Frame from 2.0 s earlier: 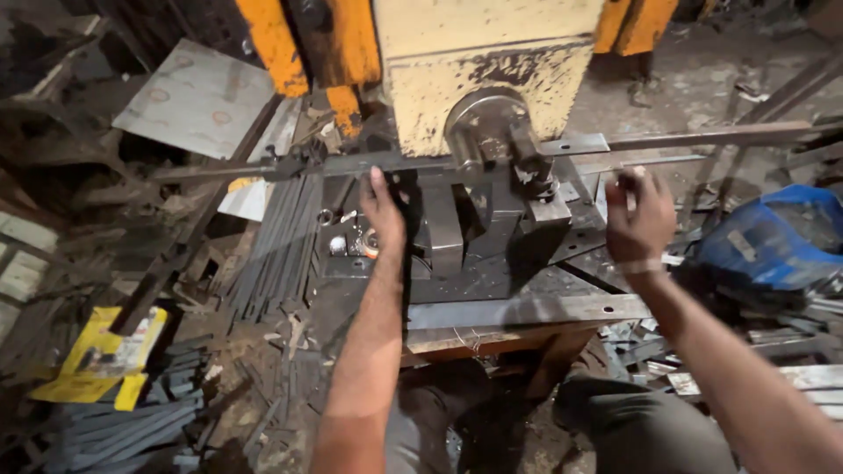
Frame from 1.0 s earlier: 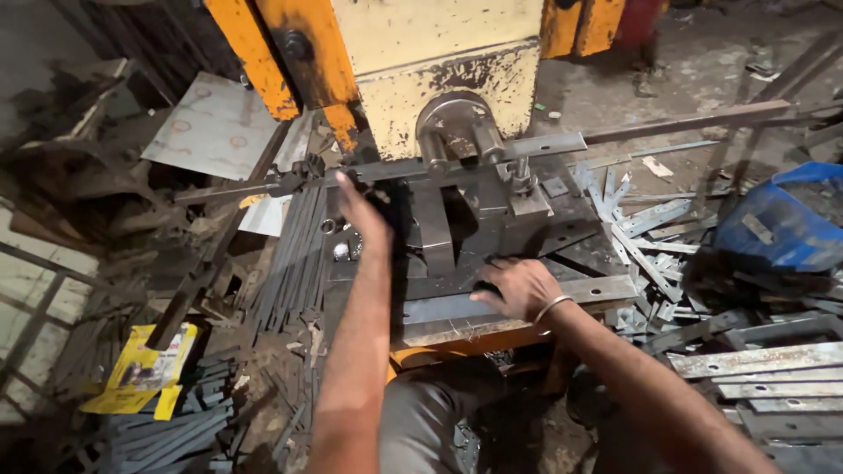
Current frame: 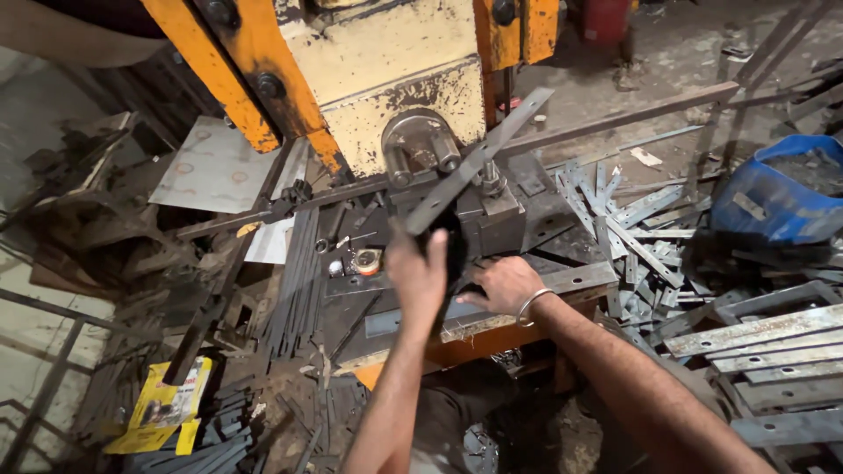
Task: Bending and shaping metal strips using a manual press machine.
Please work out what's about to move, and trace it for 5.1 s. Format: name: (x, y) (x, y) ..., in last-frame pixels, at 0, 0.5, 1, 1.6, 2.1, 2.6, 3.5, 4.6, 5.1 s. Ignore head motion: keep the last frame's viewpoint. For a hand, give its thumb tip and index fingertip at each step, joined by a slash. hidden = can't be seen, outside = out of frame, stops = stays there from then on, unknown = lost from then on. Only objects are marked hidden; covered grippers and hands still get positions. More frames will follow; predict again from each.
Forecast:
flat metal strip with holes: (490, 300) (490, 300) (490, 300) (467, 319) (436, 302) (393, 198) (394, 168) stops
left hand: (441, 233)/(391, 217) (467, 219)/(420, 196) (345, 327)/(325, 308) (420, 371)/(423, 355) (409, 307)/(428, 307) (329, 197)/(352, 194) (345, 171)/(361, 175) (330, 182)/(344, 179) (328, 190)/(333, 186)
right hand: (461, 303)/(476, 276) (466, 306)/(481, 283) (458, 301)/(473, 281) (508, 317)/(515, 284) (498, 300)/(511, 284) (506, 193)/(508, 166) (501, 165)/(512, 158) (484, 161)/(493, 142) (478, 162)/(496, 141)

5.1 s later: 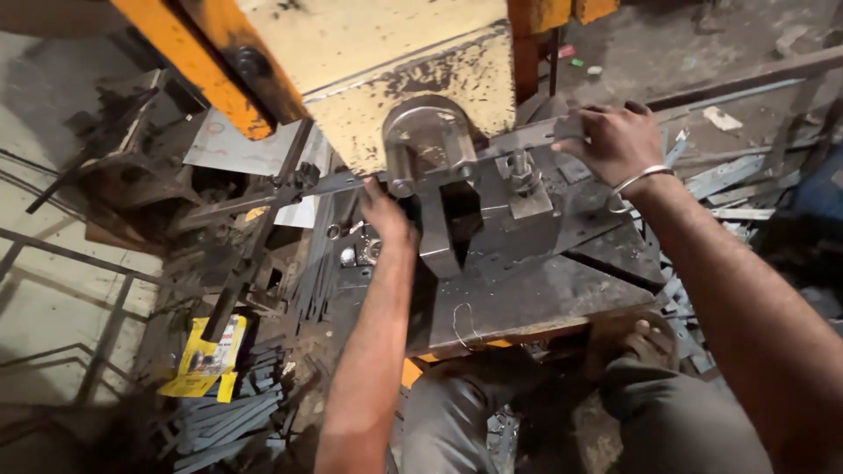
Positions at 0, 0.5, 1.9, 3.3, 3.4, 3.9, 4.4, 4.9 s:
flat metal strip with holes: (448, 158) (454, 155) (460, 151) (464, 151) (464, 151) (452, 211) (519, 170) (549, 138)
left hand: (366, 177)/(371, 170) (378, 170)/(389, 170) (386, 163)/(390, 170) unknown
right hand: (551, 152)/(573, 124) (550, 142)/(558, 128) (583, 175)/(596, 145) unknown

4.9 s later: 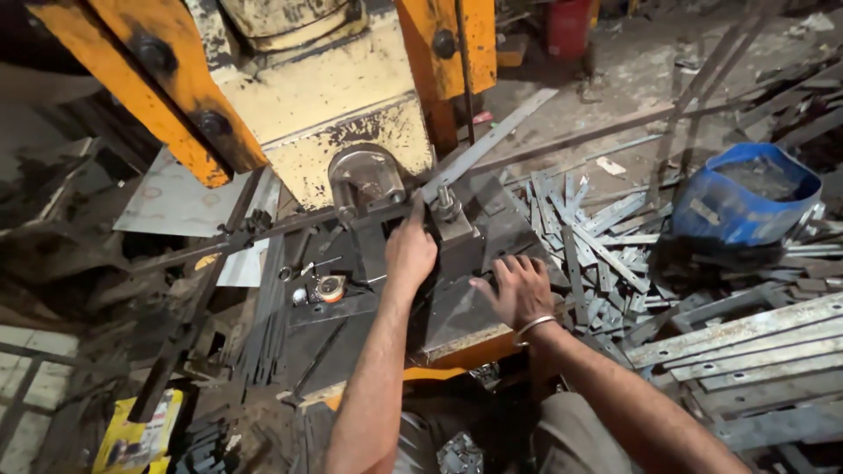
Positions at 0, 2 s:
left hand: (426, 232)/(416, 191) outside
right hand: (473, 279)/(497, 267) (391, 368)/(377, 350)

